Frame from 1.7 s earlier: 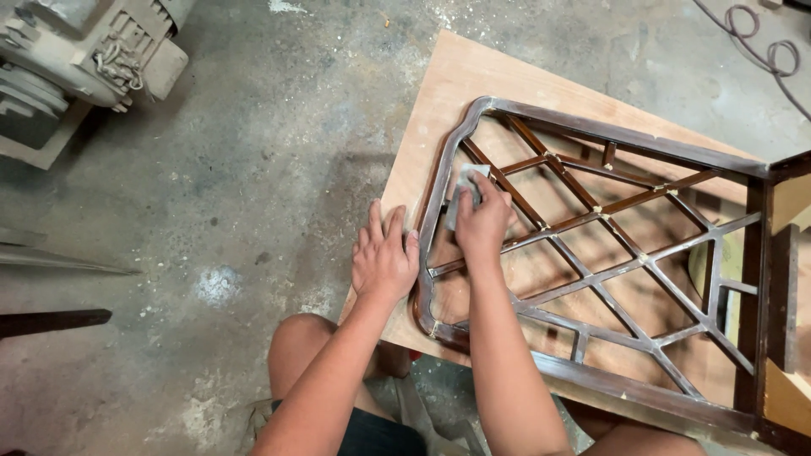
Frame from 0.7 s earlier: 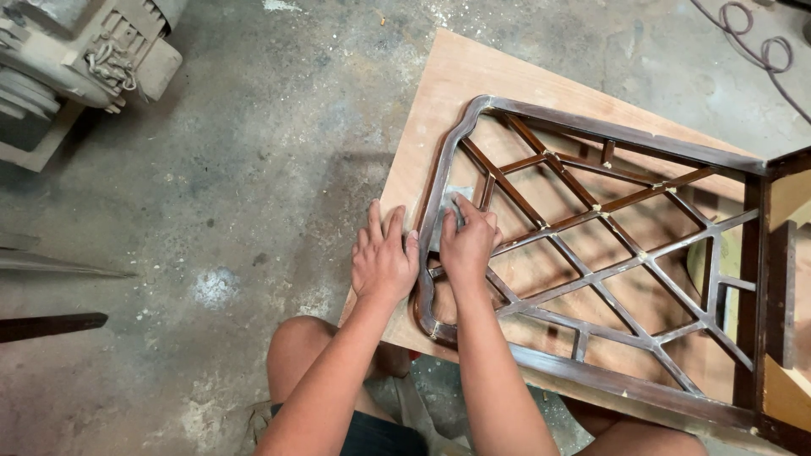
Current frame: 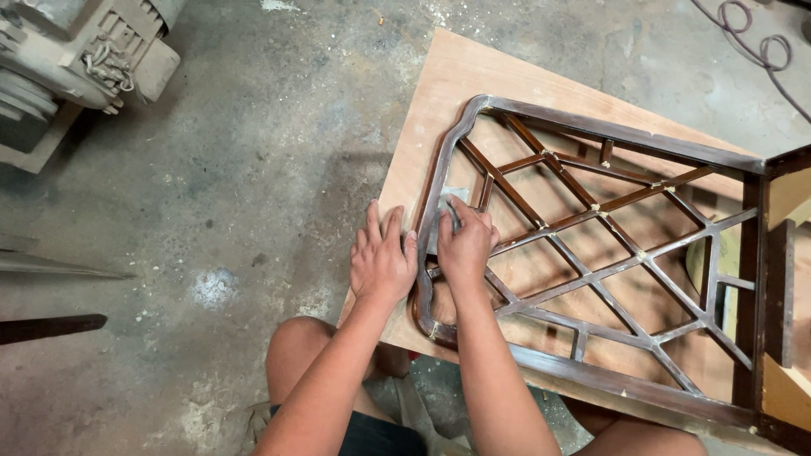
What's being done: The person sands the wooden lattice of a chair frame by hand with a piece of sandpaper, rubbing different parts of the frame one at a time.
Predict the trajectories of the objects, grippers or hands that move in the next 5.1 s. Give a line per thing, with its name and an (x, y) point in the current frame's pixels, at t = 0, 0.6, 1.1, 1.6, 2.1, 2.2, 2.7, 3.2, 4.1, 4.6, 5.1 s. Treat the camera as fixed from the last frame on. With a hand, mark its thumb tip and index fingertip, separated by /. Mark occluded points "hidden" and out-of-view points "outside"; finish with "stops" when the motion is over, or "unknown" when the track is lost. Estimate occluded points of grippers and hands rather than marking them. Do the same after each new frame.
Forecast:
folded gray sandpaper: (449, 206) (450, 194) (454, 170) (453, 189) (450, 199) (453, 187) (457, 164) (458, 159) (460, 151) (506, 307) (565, 442)
left hand: (412, 237)/(400, 212) (412, 236)/(400, 211) (412, 237)/(400, 211) (412, 236)/(400, 211) (412, 236)/(400, 211) (412, 237)/(400, 211) (411, 236)/(400, 211) (411, 236)/(400, 212) (411, 236)/(399, 211) (411, 237)/(399, 212) (402, 209)/(440, 196)
right hand: (442, 213)/(447, 199) (445, 201)/(449, 188) (447, 183)/(452, 169) (446, 192)/(450, 179) (443, 209)/(446, 195) (445, 198)/(450, 185) (449, 182)/(454, 168) (451, 176)/(454, 166) (454, 163)/(459, 151) (506, 300)/(495, 276) (562, 433)/(565, 384)

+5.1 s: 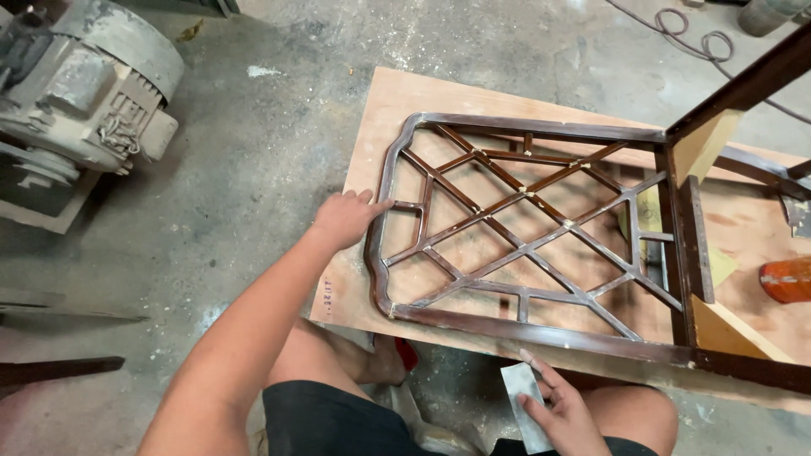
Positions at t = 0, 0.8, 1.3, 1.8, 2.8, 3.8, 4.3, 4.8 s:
folded gray sandpaper: (525, 403) (512, 409) (518, 414) (514, 402) (358, 240) (368, 252) (369, 243) (367, 254)
right hand: (519, 393)/(522, 351) (505, 402)/(503, 367) (510, 406)/(501, 392) (507, 393)/(500, 380) (507, 311)/(519, 290) stops

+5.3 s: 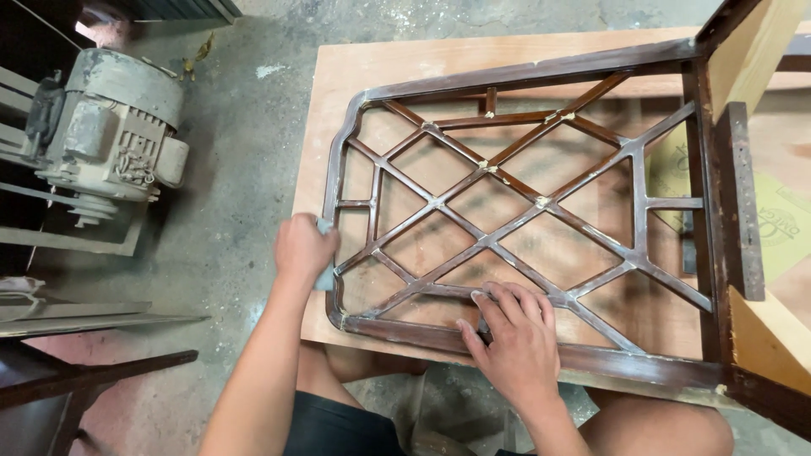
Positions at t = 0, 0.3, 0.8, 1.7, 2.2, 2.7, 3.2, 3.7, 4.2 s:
folded gray sandpaper: (324, 253) (328, 251) (326, 248) (331, 200) (310, 241) (313, 240) (312, 241) (310, 201) (319, 180)
left hand: (328, 234)/(316, 245) (329, 224)/(319, 231) (327, 214)/(320, 219) (335, 169)/(325, 172) (330, 216)/(312, 215) (338, 234)/(309, 232) (341, 238)/(305, 228) (338, 186)/(304, 187) (345, 173)/(316, 167)

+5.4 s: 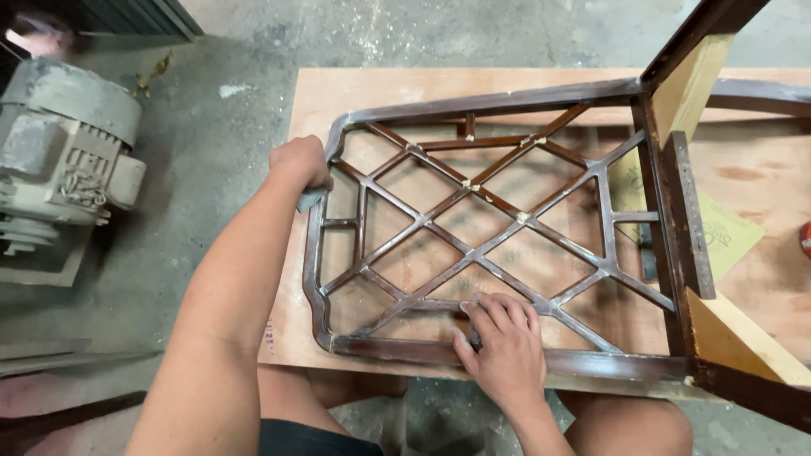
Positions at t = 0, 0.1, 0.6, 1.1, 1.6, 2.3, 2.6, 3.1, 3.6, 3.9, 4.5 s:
folded gray sandpaper: (310, 196) (311, 196) (311, 222) (311, 249) (311, 279) hidden hidden hidden hidden (332, 320) (326, 306)
left hand: (327, 180)/(316, 164) (327, 185)/(318, 168) (329, 205)/(328, 186) (323, 208)/(317, 198) (301, 274)/(313, 267) (313, 259)/(308, 259) (311, 260)/(312, 265) (304, 267)/(320, 275) (302, 282)/(305, 288) (325, 319)/(319, 324) (317, 331)/(312, 334)

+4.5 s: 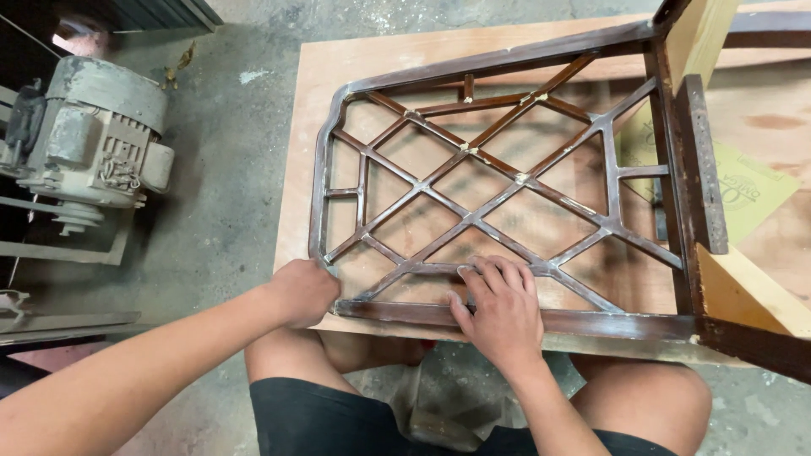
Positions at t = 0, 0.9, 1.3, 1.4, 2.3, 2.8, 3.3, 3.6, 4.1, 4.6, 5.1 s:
folded gray sandpaper: (331, 272) (397, 347) (445, 405) (499, 372) (557, 322) (420, 314) (569, 399) (453, 426) (456, 384) (454, 209) (410, 199)
left hand: (322, 295)/(318, 299) (386, 367)/(378, 368) (415, 398)/(413, 391) (401, 372)/(402, 338) (407, 352)/(390, 297) (408, 358)/(389, 303) (371, 362)/(324, 307) (419, 425)/(417, 374) (384, 361)/(380, 341) (298, 214)/(286, 197) (301, 214)/(287, 195)
right hand: (450, 290)/(463, 270) (403, 377)/(414, 323) (444, 399)/(457, 403) (504, 389)/(516, 394) (567, 377)/(563, 319) (443, 352)/(423, 335) (575, 413)/(578, 396) (457, 416)/(464, 422) (452, 388)/(448, 369) (453, 241)/(474, 232) (411, 228)/(407, 200)

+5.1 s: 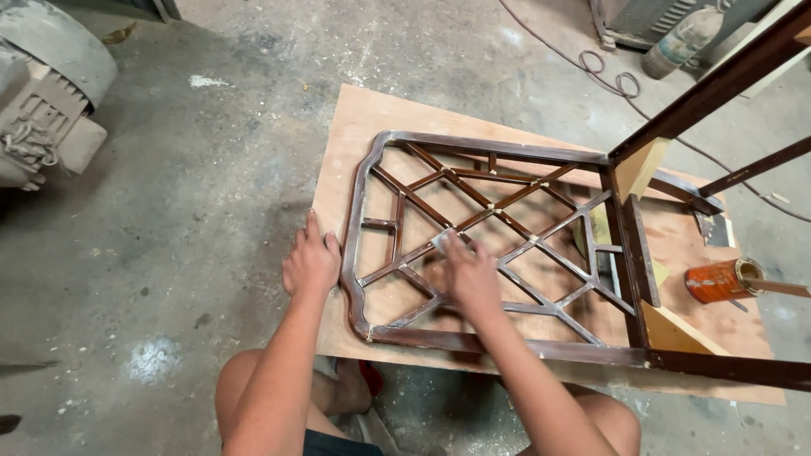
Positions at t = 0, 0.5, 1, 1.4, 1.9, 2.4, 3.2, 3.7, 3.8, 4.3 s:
folded gray sandpaper: (444, 241) (434, 243) (443, 239) (420, 254) (421, 251) (436, 242) (454, 232) (453, 225) (444, 235) (442, 235)
right hand: (441, 265)/(439, 241) (432, 271)/(429, 247) (439, 269)/(436, 248) (432, 272)/(425, 250) (431, 271)/(425, 249) (440, 265)/(436, 243) (454, 259)/(451, 236) (456, 251)/(451, 229) (452, 258)/(445, 234) (454, 262)/(446, 234)

